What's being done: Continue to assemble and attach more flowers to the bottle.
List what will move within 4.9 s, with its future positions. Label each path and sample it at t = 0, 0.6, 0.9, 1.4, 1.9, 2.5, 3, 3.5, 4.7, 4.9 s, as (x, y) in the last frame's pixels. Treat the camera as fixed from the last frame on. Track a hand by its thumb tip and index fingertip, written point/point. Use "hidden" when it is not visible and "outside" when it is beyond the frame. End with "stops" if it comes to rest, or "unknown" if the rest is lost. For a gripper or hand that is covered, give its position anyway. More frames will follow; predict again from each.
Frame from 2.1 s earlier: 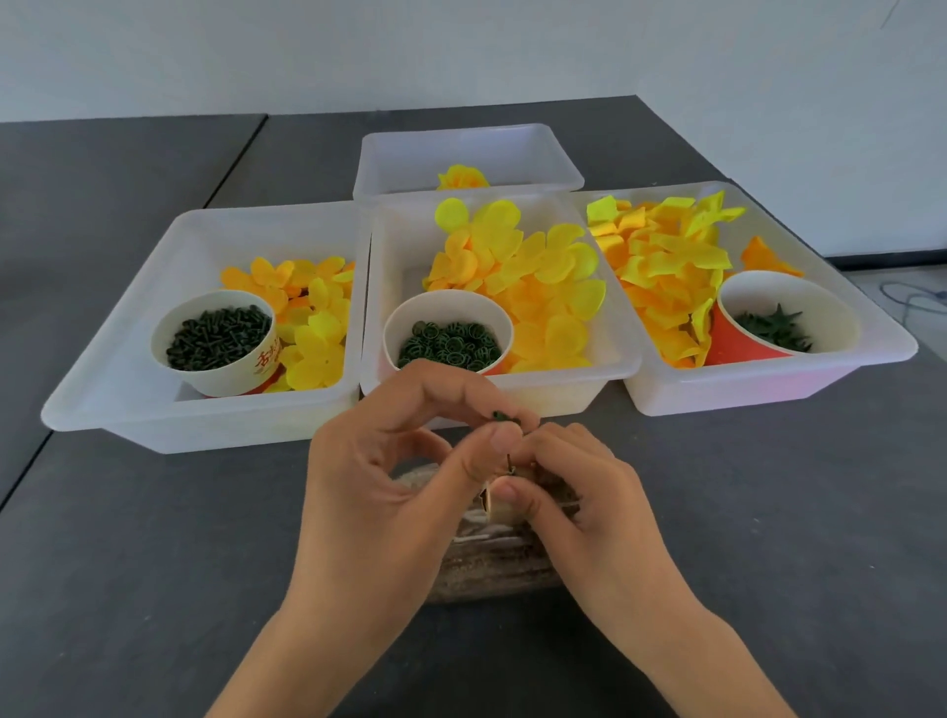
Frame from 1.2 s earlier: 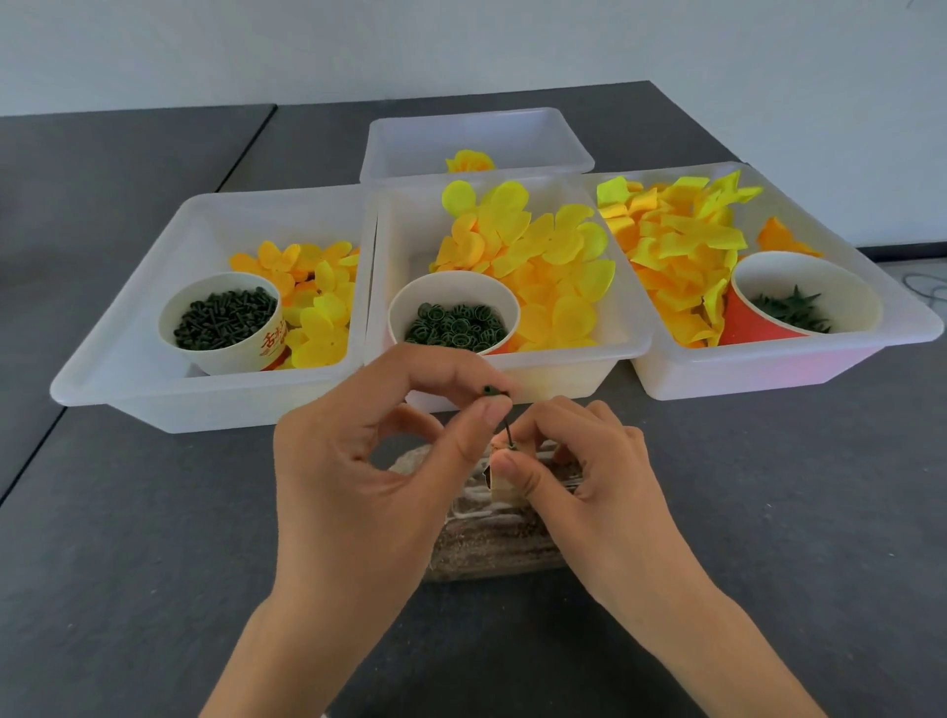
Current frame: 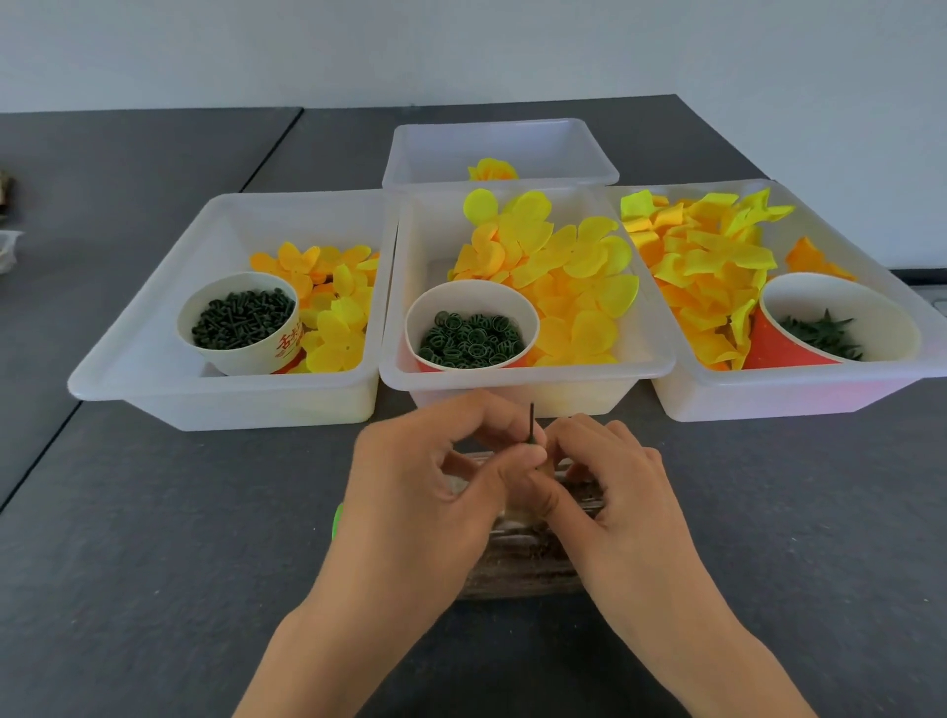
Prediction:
small yellow fabric petal layer: hidden hidden hidden hidden hidden (340, 311) (427, 214) (564, 288) (538, 469) (536, 477)
left hand: (546, 443)/(553, 437) (539, 443)/(552, 430) (537, 403)/(563, 427) (534, 389)/(566, 427) (342, 312)/(368, 294) (343, 325)/(344, 303) (405, 172)/(397, 207) (527, 240)/(509, 334) (514, 434)/(507, 489) (511, 441)/(505, 486)
right hand: (513, 469)/(522, 476) (507, 486)/(512, 449) (507, 487)/(509, 472) (507, 474)/(493, 429) (503, 487)/(516, 500) (502, 493)/(497, 455) (491, 313)/(497, 166) (572, 295)/(594, 349) (547, 433)/(557, 481) (552, 449)/(553, 478)

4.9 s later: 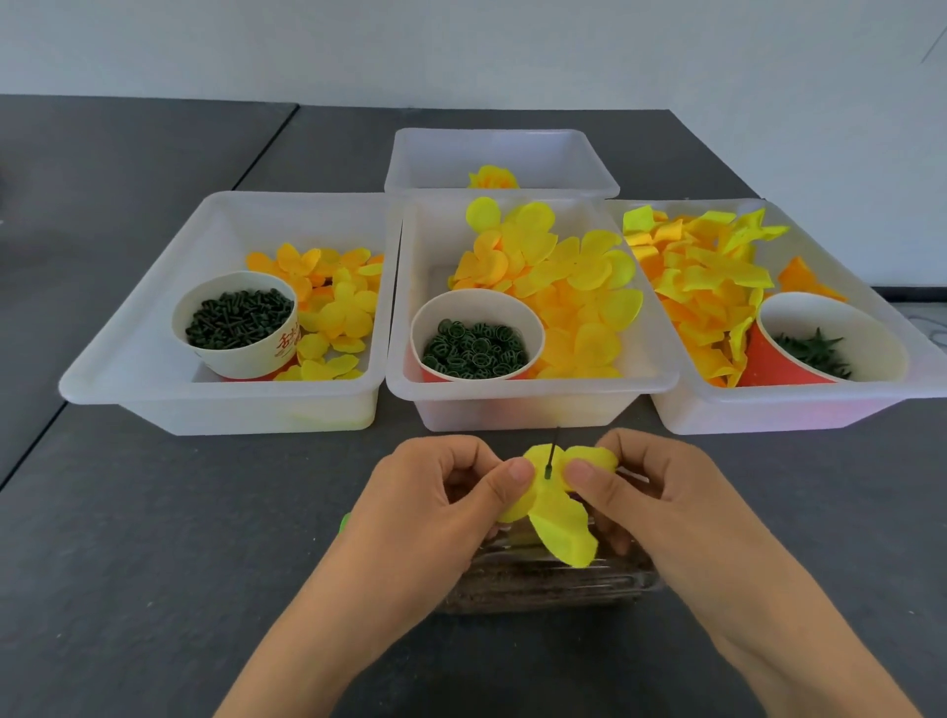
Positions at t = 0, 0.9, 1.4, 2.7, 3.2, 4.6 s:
green plastic ring spacer: hidden hidden hidden (547, 434) (554, 422) (546, 466)
left hand: (532, 461)/(521, 503) (619, 504)/(585, 498) (625, 491)/(559, 482) (593, 494)/(556, 483) (591, 496)/(556, 486) (587, 499)/(567, 441)
right hand: (573, 469)/(567, 495) (571, 307)/(563, 317) (481, 368)/(492, 357) (554, 417)/(537, 444) (553, 403)/(531, 431) (538, 470)/(518, 457)

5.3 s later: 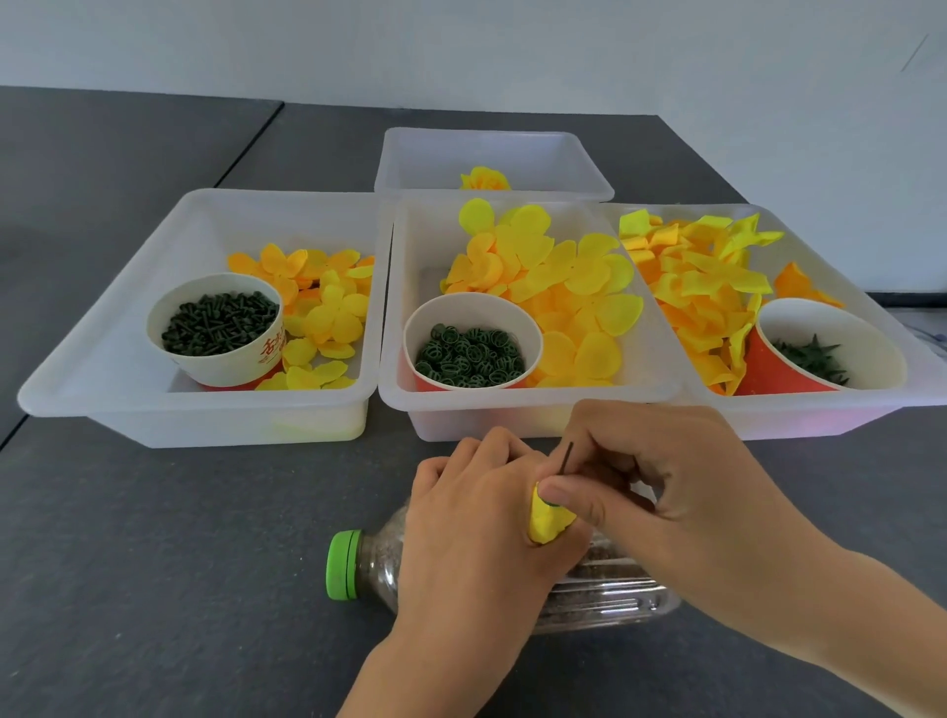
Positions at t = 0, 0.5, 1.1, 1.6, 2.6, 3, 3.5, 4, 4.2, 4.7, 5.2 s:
small yellow fabric petal layer: (549, 518) (547, 532) (556, 515) (556, 517) (568, 522) hidden hidden hidden hidden hidden hidden
rounded yellow four-petal layer: hidden hidden hidden (619, 316) (588, 230) (583, 444) (593, 433) (578, 451) (566, 455) (576, 449) (560, 488)
left hand: (587, 508)/(559, 498) (598, 530)/(564, 512) (614, 530)/(585, 504) (638, 550)/(576, 510) (586, 223)/(600, 258) (547, 357)/(522, 318) (509, 389)/(524, 394) (501, 413)/(530, 433) (520, 422)/(530, 440) (491, 410)/(525, 422) (496, 444)/(537, 453)
right hand: (534, 492)/(553, 501) (533, 503)/(544, 507) (627, 333)/(605, 337) (612, 293)/(637, 299) (663, 207)/(683, 218) (662, 503)/(660, 359) (702, 456)/(705, 364) (695, 462)/(709, 387) (708, 495)/(722, 393) (674, 489)/(747, 384) (621, 522)/(635, 462)

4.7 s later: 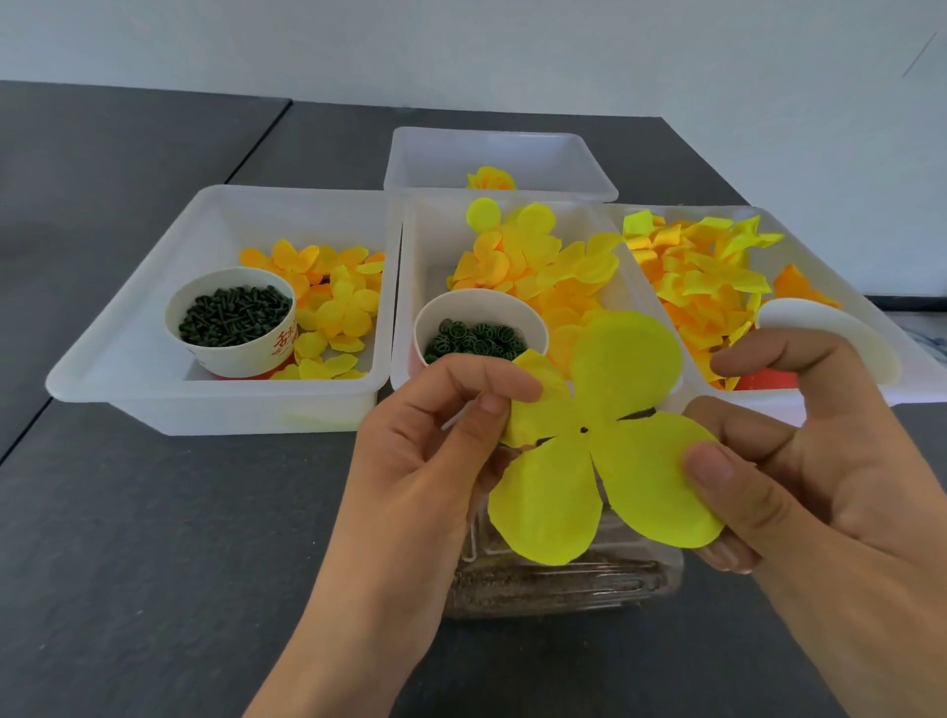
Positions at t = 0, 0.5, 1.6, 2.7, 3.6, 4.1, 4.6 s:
rounded yellow four-petal layer: (584, 431) (565, 473) (563, 486) (525, 551) stops
rounded yellow four-petal layer: hidden hidden hidden (592, 445) (611, 432) (604, 441) (586, 438)
left hand: (504, 395)/(537, 405) (505, 432)/(545, 439) (526, 436)/(547, 393) (566, 467)/(565, 472) (497, 435)/(486, 352) (494, 447)/(482, 371) (490, 450)/(483, 386)
right hand: (675, 462)/(743, 368) (624, 503)/(638, 448) (610, 316)/(607, 296) (633, 413)/(685, 414) (666, 386)/(694, 455) (673, 401)/(703, 474) (619, 388)/(677, 467)

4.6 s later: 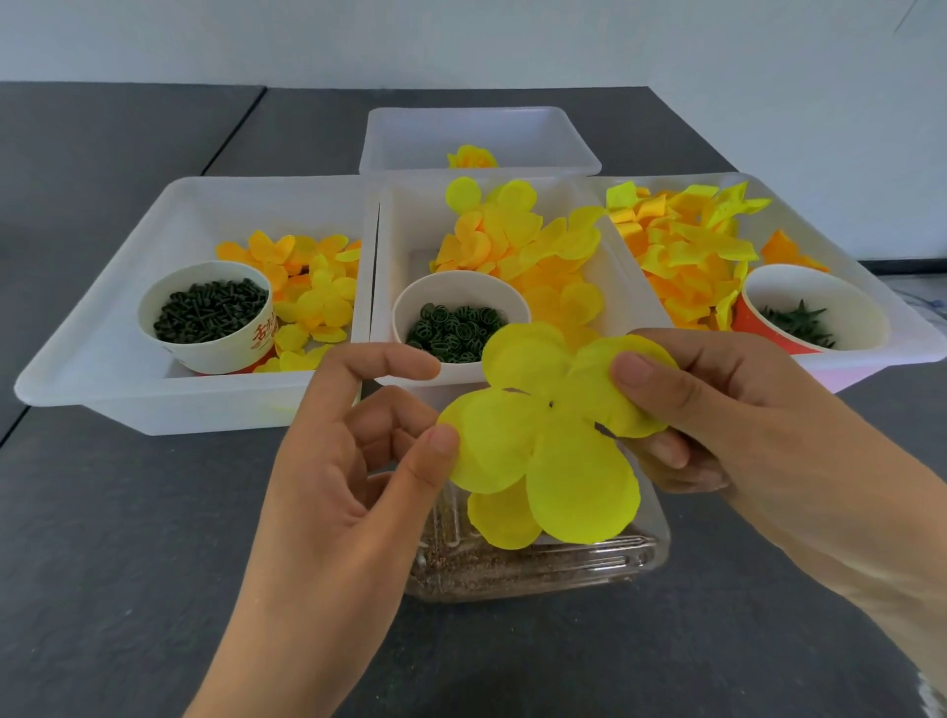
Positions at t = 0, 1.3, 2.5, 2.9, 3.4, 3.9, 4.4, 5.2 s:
rounded yellow four-petal layer: (502, 518) (502, 518) (502, 518) (502, 518) (502, 518) (516, 541) (515, 544) (523, 556)
rounded yellow four-petal layer: (552, 415) (538, 466) (542, 470) (542, 470) (542, 470) (536, 471) (539, 465) (525, 487)
pointed yellow four-petal layer: hidden hidden (753, 240) (707, 283) (692, 322) (741, 529) (732, 534) (695, 585)
left hand: (457, 433)/(448, 367) (461, 457)/(470, 453) (511, 359)/(528, 288) (458, 272)/(537, 355) (394, 429)/(425, 479) (498, 542)/(527, 598) (494, 518)/(519, 563) (495, 534)/(529, 565)
right hand: (585, 362)/(645, 439) (586, 442)/(593, 484) (770, 217)/(763, 215) (736, 243)/(704, 206) (783, 300)/(727, 306) (601, 426)/(605, 455) (599, 432)/(640, 478) (502, 469)/(523, 463)

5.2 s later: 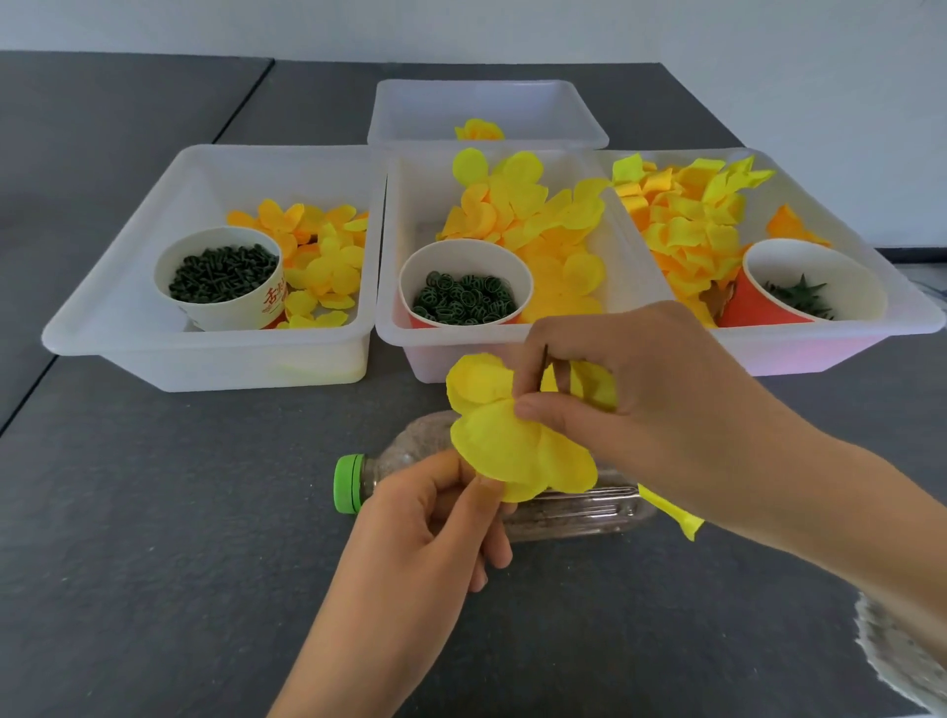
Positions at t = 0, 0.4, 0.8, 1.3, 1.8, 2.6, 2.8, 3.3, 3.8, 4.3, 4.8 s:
rounded yellow four-petal layer: (518, 490) (520, 490) (491, 477) hidden hidden hidden hidden hidden hidden hidden hidden
rounded yellow four-petal layer: (521, 423) (518, 424) (552, 461) stops
pointed yellow four-petal layer: (675, 511) (639, 530) (771, 420) (565, 296) (559, 327) (552, 347) (556, 342) (549, 342) (547, 352) (542, 386) (538, 419)
left hand: (493, 473)/(523, 501) (507, 473)/(530, 504) (323, 435)/(385, 442) (549, 326)/(568, 386) (500, 299)/(506, 364) (520, 357)/(477, 428) (521, 354)/(487, 426) (510, 362)/(491, 445) (504, 363)/(495, 449) (508, 389)/(484, 459) (517, 423)/(481, 475)
right hand: (500, 408)/(520, 405) (494, 402)/(520, 405) (631, 252)/(631, 248) (602, 152)/(596, 201) (638, 261)/(618, 341) (576, 275)/(611, 332) (587, 246)/(610, 316) (587, 236)/(617, 309) (571, 252)/(620, 318) (549, 312)/(601, 358) (546, 361)/(584, 397)

